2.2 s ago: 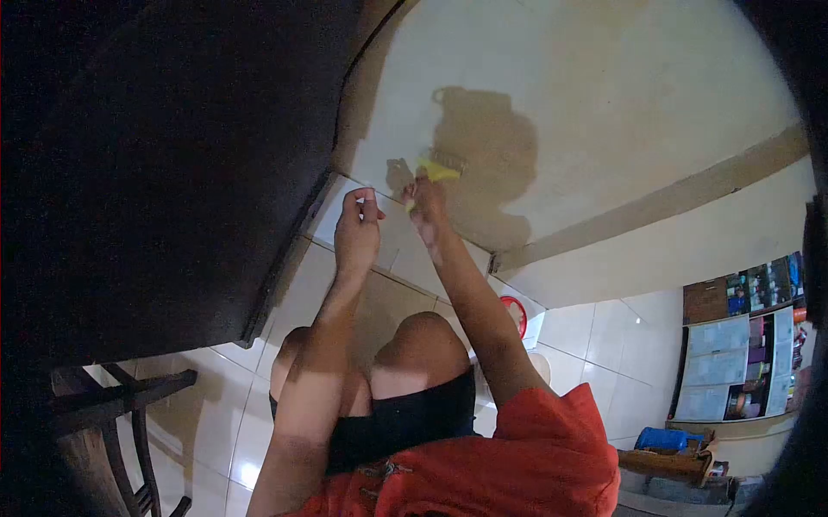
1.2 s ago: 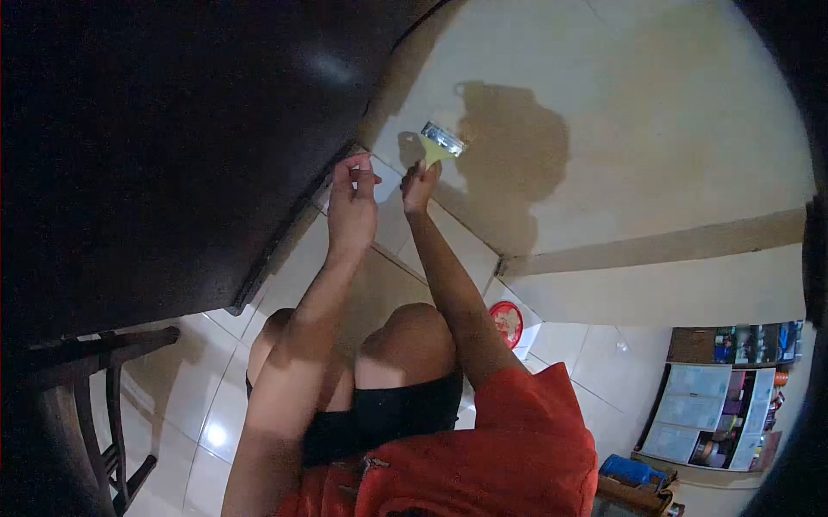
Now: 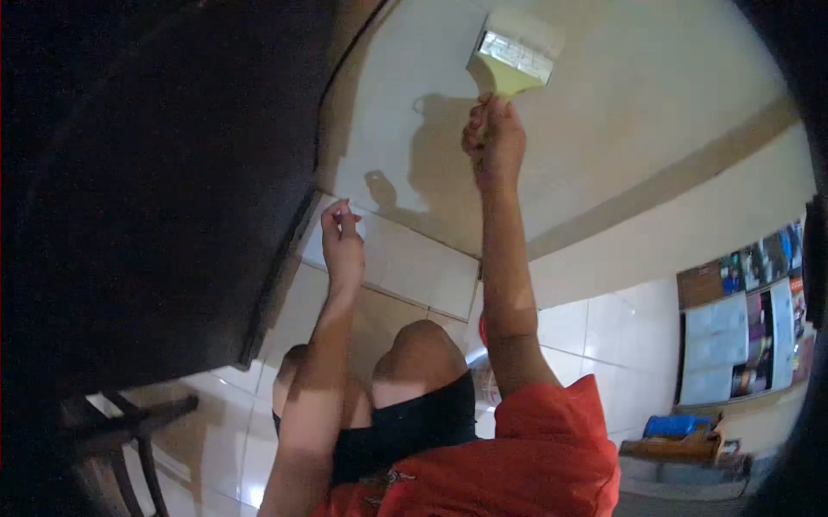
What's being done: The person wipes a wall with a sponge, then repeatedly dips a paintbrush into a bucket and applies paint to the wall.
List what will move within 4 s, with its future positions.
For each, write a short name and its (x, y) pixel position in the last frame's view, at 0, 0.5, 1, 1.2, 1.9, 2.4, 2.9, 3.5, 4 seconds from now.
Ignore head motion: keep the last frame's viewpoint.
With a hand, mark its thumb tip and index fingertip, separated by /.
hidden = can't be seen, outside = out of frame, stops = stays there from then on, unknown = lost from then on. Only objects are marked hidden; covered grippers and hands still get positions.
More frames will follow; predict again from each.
yellow-handled paintbrush: (508, 74) (454, 221) (549, 299) (575, 365) (524, 388) (538, 405) (537, 413) (604, 318) (562, 228)
left hand: (345, 205)/(347, 200) (375, 212)/(377, 214) (404, 217)/(407, 215) (426, 223)/(429, 226) (427, 229)/(428, 229) (440, 230)/(438, 231) (437, 227)/(439, 233) (420, 220)/(424, 222) (392, 213)/(395, 214)
right hand: (501, 98)/(483, 106) (446, 233)/(437, 242) (551, 324)/(546, 321) (584, 382)/(582, 383) (536, 386)/(533, 389) (538, 432)/(540, 414) (530, 432)/(537, 425) (595, 342)/(583, 345) (555, 260)/(567, 252)

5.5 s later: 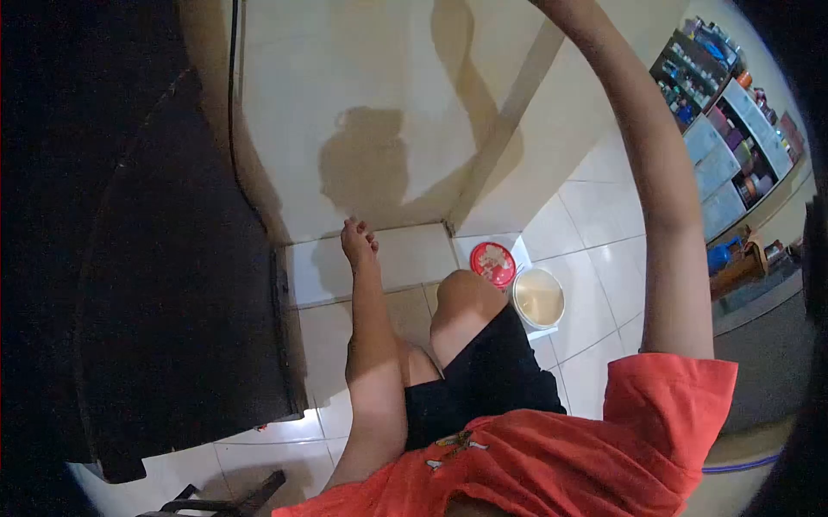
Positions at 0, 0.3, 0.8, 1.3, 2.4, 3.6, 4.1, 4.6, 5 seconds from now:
yellow-handled paintbrush: hidden hidden (423, 151) hidden (513, 13) (499, 59) (548, 21) (481, 147) (494, 89)
right hand: outside outside (445, 165)/(445, 157) outside (534, 26)/(528, 16) (535, 74)/(523, 65) (544, 43)/(540, 20) (499, 178)/(495, 150) (522, 104)/(518, 96)

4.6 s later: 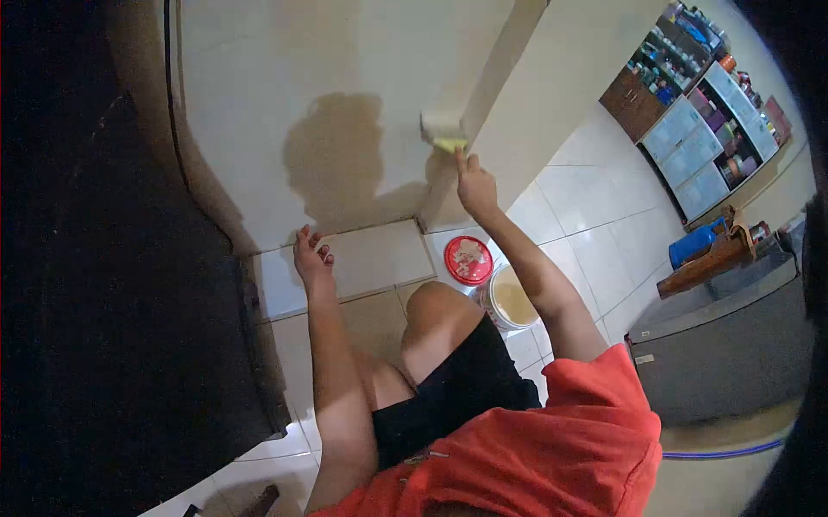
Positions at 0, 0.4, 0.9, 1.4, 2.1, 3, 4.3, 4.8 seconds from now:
yellow-handled paintbrush: (448, 141) (459, 76) outside (437, 66) outside (458, 104) hidden (473, 67)
right hand: (469, 173)/(463, 143) (492, 92)/(486, 83) outside (450, 108)/(449, 80) (525, 8)/outside (461, 142)/(470, 114) outside (468, 109)/(483, 79)

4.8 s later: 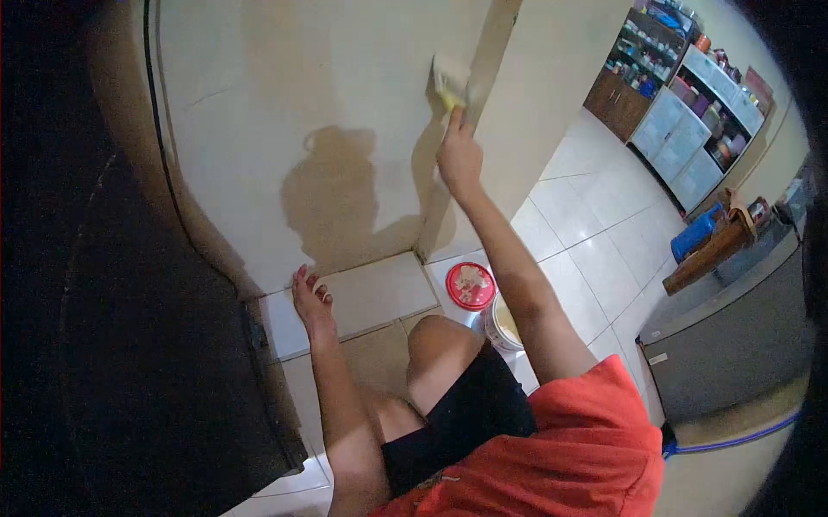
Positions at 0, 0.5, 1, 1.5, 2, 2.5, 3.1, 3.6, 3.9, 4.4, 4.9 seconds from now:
yellow-handled paintbrush: (450, 97) (415, 226) (431, 123) (421, 66) (401, 222) (374, 131) (365, 141) (359, 150) (367, 214) outside outside
left hand: (295, 273)/(304, 266) (292, 276)/(301, 270) (293, 276)/(303, 268) (291, 274)/(302, 267) (280, 281)/(290, 274) (286, 279)/(296, 271) (297, 266)/(307, 260) (288, 273)/(298, 265) (266, 286)/(275, 275) (238, 327)/(245, 317) (324, 407)/(327, 400)
right hand: (450, 140)/(461, 108) (428, 246)/(431, 225) (462, 133)/(457, 125) (444, 106)/(442, 76) (417, 244)/(411, 222) (402, 130)/(404, 124) outside (379, 186)/(366, 157) (390, 222)/(386, 211) outside outside

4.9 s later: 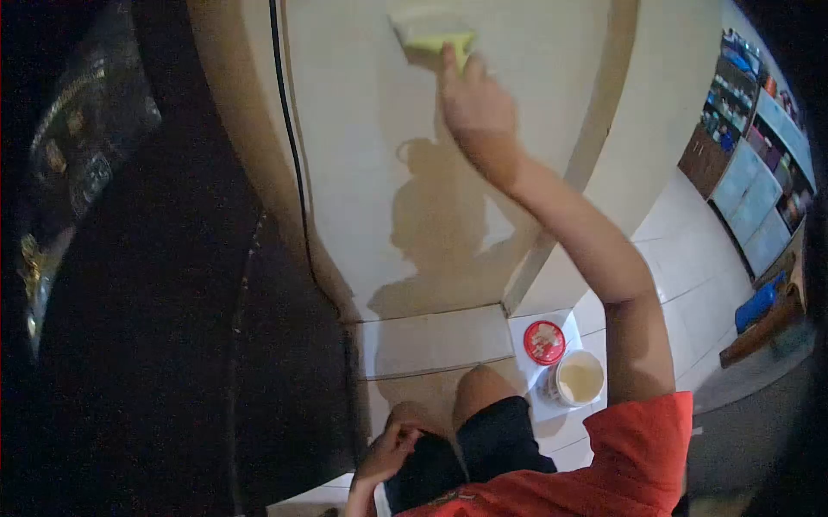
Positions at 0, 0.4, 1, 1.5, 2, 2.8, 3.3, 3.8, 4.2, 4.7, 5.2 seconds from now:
yellow-handled paintbrush: (441, 41) (435, 196) (405, 139) (413, 178) (418, 206) (608, 371) (576, 384) (592, 379) (590, 392) stops
left hand: (412, 430)/(414, 424) outside outside outside outside (430, 446)/(430, 437) (395, 439)/(395, 433) (398, 435)/(399, 429) (398, 436)/(399, 430) (392, 440)/(393, 434) (393, 434)/(396, 427)
right hand: (464, 84)/(457, 50) (448, 236)/(442, 206) (439, 134)/(437, 128) (400, 22)/(411, 18) (427, 248)/(420, 221) (614, 376)/(614, 384) (581, 385)/(582, 382) (599, 397)/(600, 388) (597, 417)/(593, 400) (593, 417)/(596, 402) (591, 402)/(584, 407)

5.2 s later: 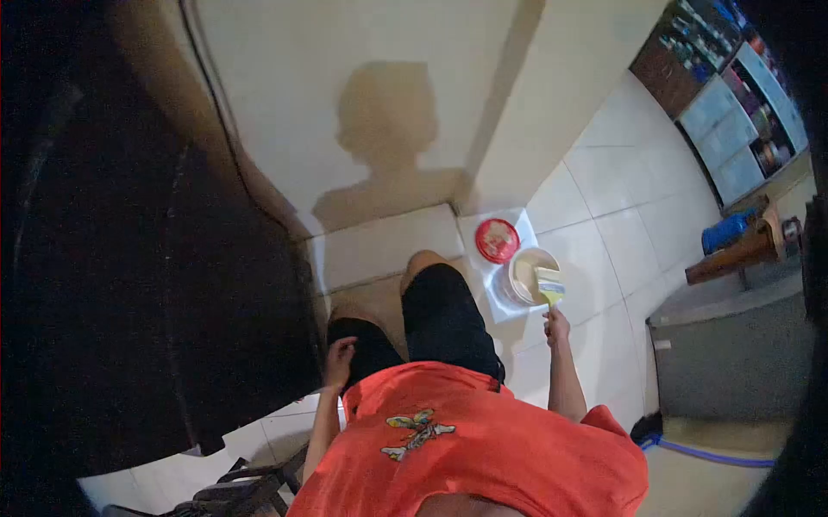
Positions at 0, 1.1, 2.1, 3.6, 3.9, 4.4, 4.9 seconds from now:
yellow-handled paintbrush: (551, 292) (340, 92) hidden hidden (297, 90) (360, 196) (337, 96)
left hand: (350, 346)/(352, 339) (366, 348)/(368, 343) (368, 345)/(369, 340) stops
right hand: (552, 302)/(545, 307) (351, 125)/(346, 100) outside outside (313, 128)/(303, 101) (362, 211)/(361, 197) (362, 89)/(362, 87)

